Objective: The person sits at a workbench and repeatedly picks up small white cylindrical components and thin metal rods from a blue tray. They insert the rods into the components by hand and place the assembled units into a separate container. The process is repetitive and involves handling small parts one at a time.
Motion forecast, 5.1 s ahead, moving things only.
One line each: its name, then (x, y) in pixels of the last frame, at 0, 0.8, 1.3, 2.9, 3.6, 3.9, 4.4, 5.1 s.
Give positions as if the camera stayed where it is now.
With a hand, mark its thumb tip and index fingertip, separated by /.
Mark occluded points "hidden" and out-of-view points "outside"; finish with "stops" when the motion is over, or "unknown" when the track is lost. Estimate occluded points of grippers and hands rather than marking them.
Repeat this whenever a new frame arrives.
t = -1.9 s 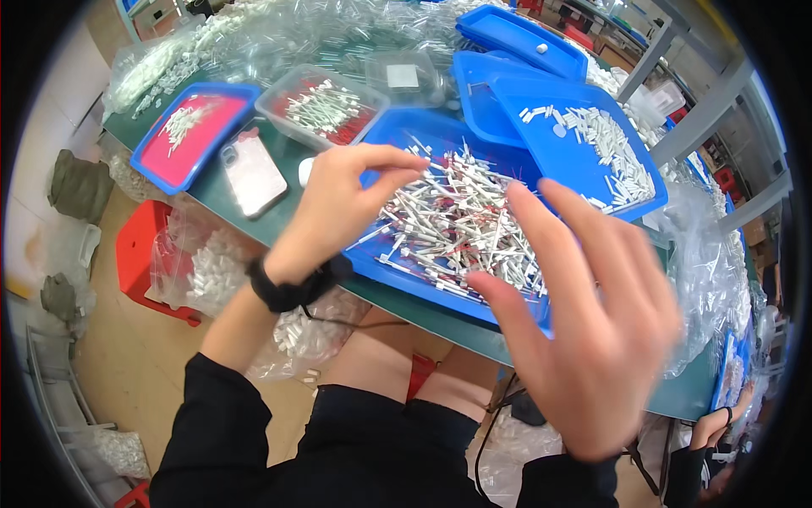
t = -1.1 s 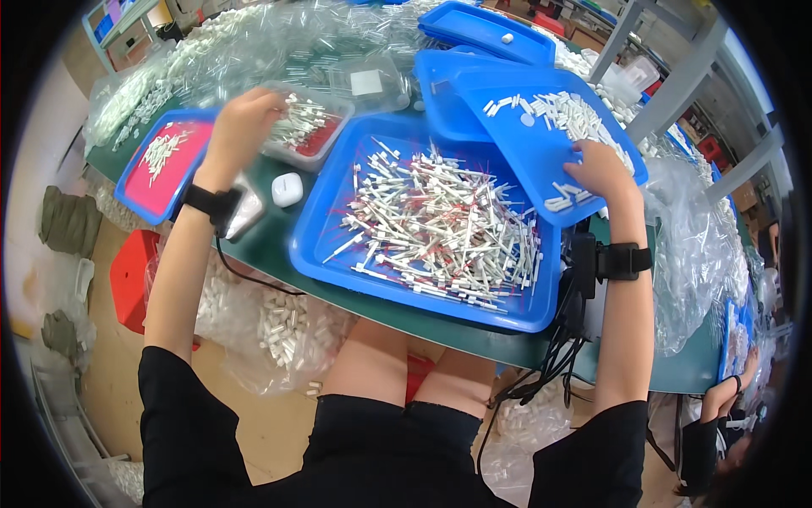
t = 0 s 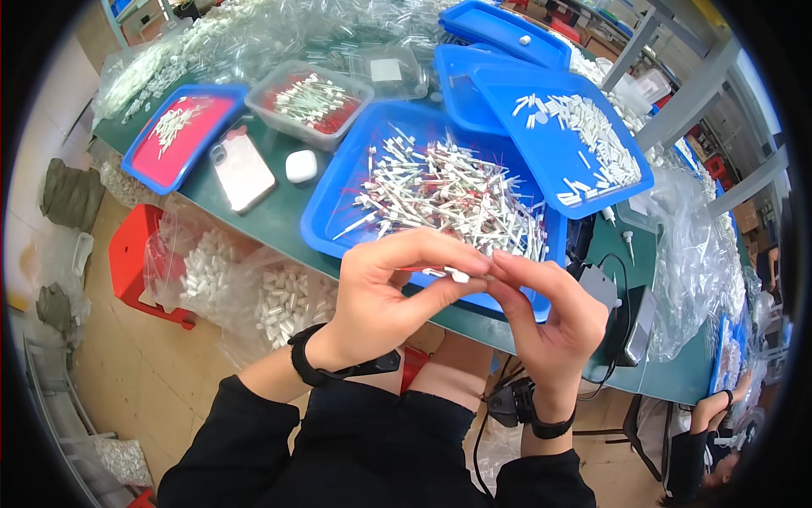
small white cylindrical sleeve: (490, 277) (469, 277) (467, 284) hidden hidden hidden hidden hidden
thin white rod with white cap and red wire: hidden hidden hidden (325, 80) (420, 171) (430, 211) (464, 231) (466, 271)
small white cylindrical sleeve: hidden hidden hidden (557, 173) (488, 215) (494, 243) (493, 239) (483, 274)
left hand: (466, 279)/(475, 266) (419, 272)/(459, 255) (434, 284)/(450, 265) (313, 82)/(313, 78) (400, 170)/(421, 149) (427, 220)/(425, 194) (453, 245)/(456, 199) (430, 268)/(445, 273)
right hand: (493, 279)/(499, 255) (472, 282)/(478, 270) (473, 288)/(475, 273) (563, 179)/(566, 169) (493, 221)/(490, 206) (490, 256)/(489, 231) (497, 247)/(499, 238) (476, 280)/(482, 266)

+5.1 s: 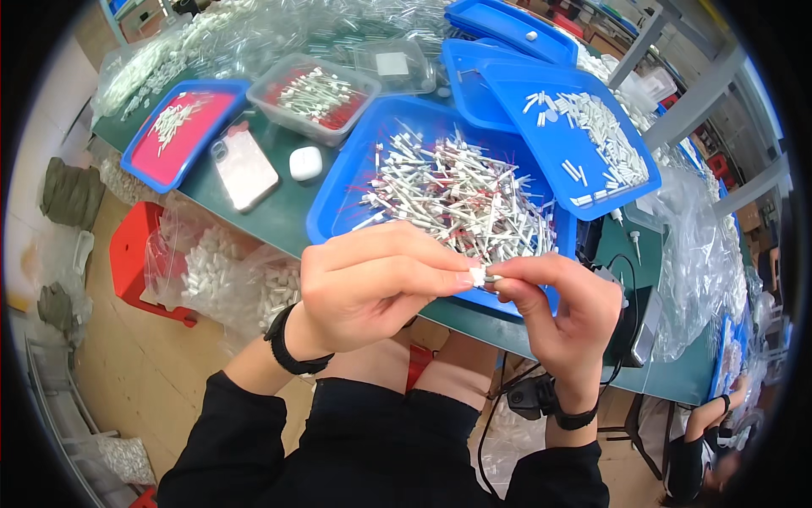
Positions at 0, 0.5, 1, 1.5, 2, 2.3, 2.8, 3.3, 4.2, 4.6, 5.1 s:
thin white rod with white cap and red wire: (481, 276) (458, 218) hidden hidden hidden hidden hidden hidden hidden hidden hidden
small white cylindrical sleeve: (497, 278) (469, 220) hidden hidden hidden hidden hidden hidden hidden hidden hidden
thin white rod with white cap and red wire: hidden hidden hidden hidden hidden hidden (523, 238) (520, 252) (502, 278) (493, 263) hidden
small white cylindrical sleeve: hidden hidden hidden (573, 152) (595, 147) (601, 175) (542, 246) (527, 258) (513, 279) (512, 265) hidden
left hand: (444, 272)/(461, 278) (431, 227)/(439, 217) (316, 106)/(328, 94) (312, 72)/(313, 69) (299, 58)/(298, 52) (336, 63)/(360, 32) (464, 231)/(504, 227) (469, 244)/(501, 234) (454, 266)/(494, 261) (447, 254)/(478, 248) (319, 95)/(330, 78)
right hand: (491, 284)/(498, 270) (480, 233)/(480, 218) (585, 193)/(592, 180) (578, 165)/(584, 162) (599, 163)/(596, 144) (598, 184)/(591, 164) (540, 257)/(544, 230) (533, 262)/(533, 241) (510, 283)/(529, 275) (516, 272)/(530, 257) (501, 155)/(510, 134)

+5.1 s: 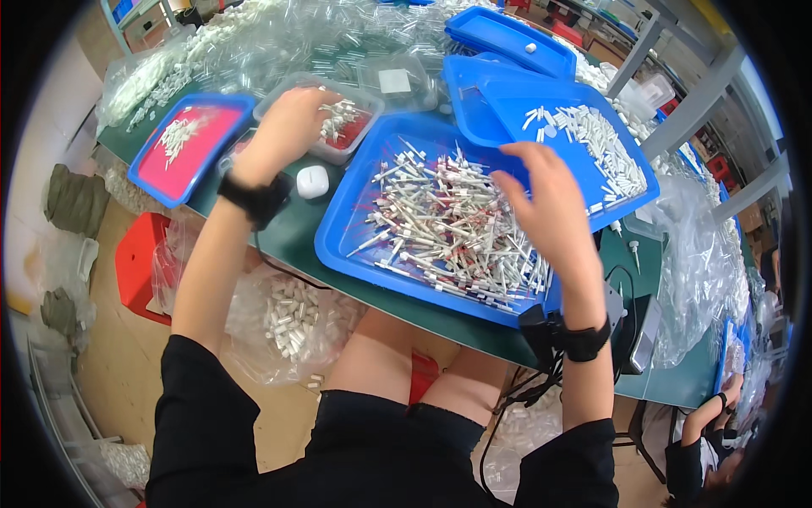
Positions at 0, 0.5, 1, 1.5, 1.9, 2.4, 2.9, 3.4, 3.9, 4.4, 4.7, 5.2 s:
thin white rod with white cap and red wire: hidden hidden (393, 104) (373, 171) (389, 204) (419, 301) (486, 318) (502, 289) (478, 304) (465, 289) hidden hidden
small white cylindrical sleeve: hidden hidden (548, 135) (406, 174) (420, 208) (464, 308) (499, 314) (521, 291) (494, 305) (480, 290) hidden hidden
left hand: (327, 115)/(337, 98) (336, 107)/(337, 99) (368, 124)/(383, 112) (329, 178)/(356, 155) (333, 214)/(366, 191) (357, 305)/(390, 289) (442, 334)/(474, 317) (465, 302)/(491, 280) (459, 302)/(476, 283) (447, 288)/(459, 275) (412, 157)/(416, 137) (338, 120)/(343, 114)
right hand: (502, 175)/(510, 154) (549, 157)/(537, 146) (556, 134)/(548, 119) (405, 184)/(401, 157) (425, 222)/(414, 195) (474, 315)/(458, 296) (507, 322)/(502, 297) (531, 298)/(534, 288) (502, 309)/(506, 299) (486, 298)/(485, 278) (493, 220)/(502, 196) (571, 185)/(574, 177)

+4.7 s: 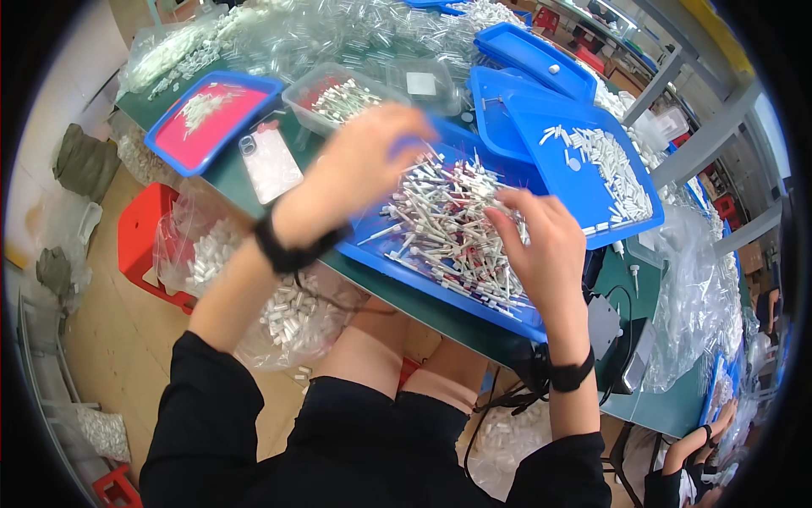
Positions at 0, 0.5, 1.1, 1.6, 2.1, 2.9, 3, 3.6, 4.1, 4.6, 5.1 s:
thin white rod with white cap and red wire: hidden hidden (448, 177) (456, 225) (476, 255) (501, 279) (500, 280) hidden hidden hidden hidden
small white cylindrical sleeve: hidden hidden (555, 191) (586, 164) (552, 300) (516, 279) (511, 281) hidden hidden hidden hidden
small white cylindrical sleeve: hidden hidden hidden hidden hidden hidden hidden hidden (581, 219) (574, 218) (561, 218)
left hand: (424, 152)/(429, 134) (353, 113)/(358, 107) (443, 174)/(456, 156) (449, 232)/(449, 216) (479, 263)/(465, 248) (471, 276)/(495, 262) (472, 276)/(498, 265) (380, 110)/(380, 94) (347, 106)/(350, 103) (415, 117)/(438, 123) (459, 244)/(479, 234)
right hand: (496, 221)/(507, 199) (573, 199)/(577, 191) (565, 194)/(564, 188) (593, 173)/(593, 164) (548, 300)/(542, 278) (526, 284)/(527, 273) (522, 285)/(522, 274) (490, 180)/(498, 166) (583, 226)/(586, 215) (583, 198)/(587, 195) (560, 228)/(556, 214)

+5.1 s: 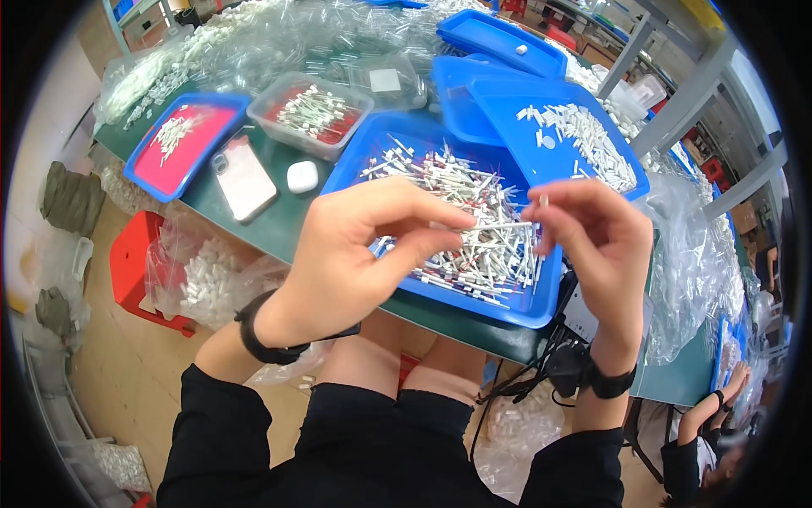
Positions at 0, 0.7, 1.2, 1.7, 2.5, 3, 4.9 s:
thin white rod with white cap and red wire: (488, 227) (484, 254) (482, 260) (466, 250) hidden hidden hidden
small white cylindrical sleeve: (543, 201) (509, 255) (491, 260) hidden hidden hidden hidden
thin white rod with white cap and red wire: hidden hidden hidden hidden hidden (358, 108) (475, 256)
small white cylindrical sleeve: hidden hidden hidden hidden hidden (600, 153) (485, 257)
left hand: (437, 238)/(457, 226) (454, 253)/(469, 240) (460, 262)/(471, 244) (446, 244)/(454, 235) (301, 111)/(302, 110) (374, 108)/(376, 96) (444, 260)/(459, 245)
right hand: (542, 212)/(537, 197) (518, 260)/(522, 247) (501, 265)/(501, 251) (482, 263)/(481, 238) (590, 187)/(597, 183) (591, 153)/(594, 146) (491, 266)/(496, 251)

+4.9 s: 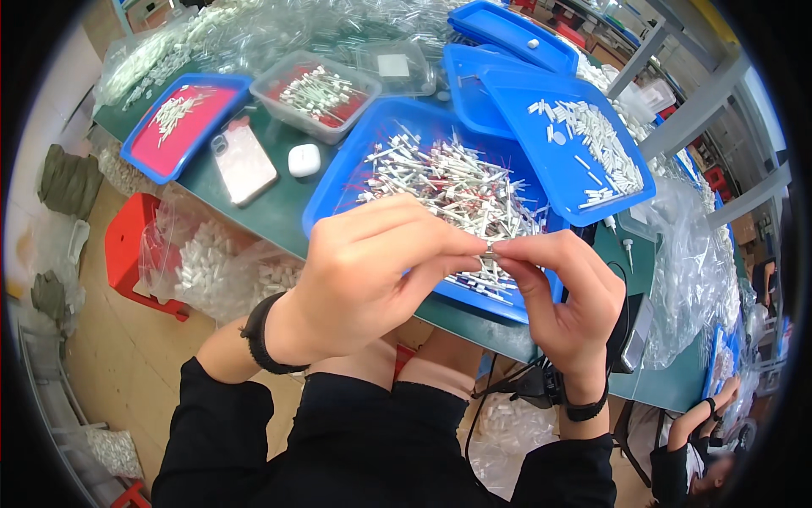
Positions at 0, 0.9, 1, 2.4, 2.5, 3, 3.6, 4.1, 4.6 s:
thin white rod with white cap and red wire: hidden hidden hidden (336, 66) (357, 66) (453, 136) (523, 243) (522, 262) (507, 288)
small white cylindrical sleeve: hidden hidden hidden hidden hidden (571, 189) (571, 266) (573, 270) (523, 287)
left hand: (452, 254)/(469, 239) (332, 105)/(341, 90) (309, 101)/(320, 90) (334, 67)/(332, 60) (349, 74)/(351, 70) (427, 148)/(443, 128) (475, 253)/(495, 228) (470, 272)/(490, 249) (472, 296)/(493, 270)
right hand: (500, 263)/(507, 248) (535, 170)/(547, 147) (551, 163)/(562, 142) (584, 181)/(588, 162) (574, 186)/(577, 165) (577, 196)/(581, 187) (566, 278)/(569, 256) (571, 282)/(566, 259) (523, 292)/(539, 276)

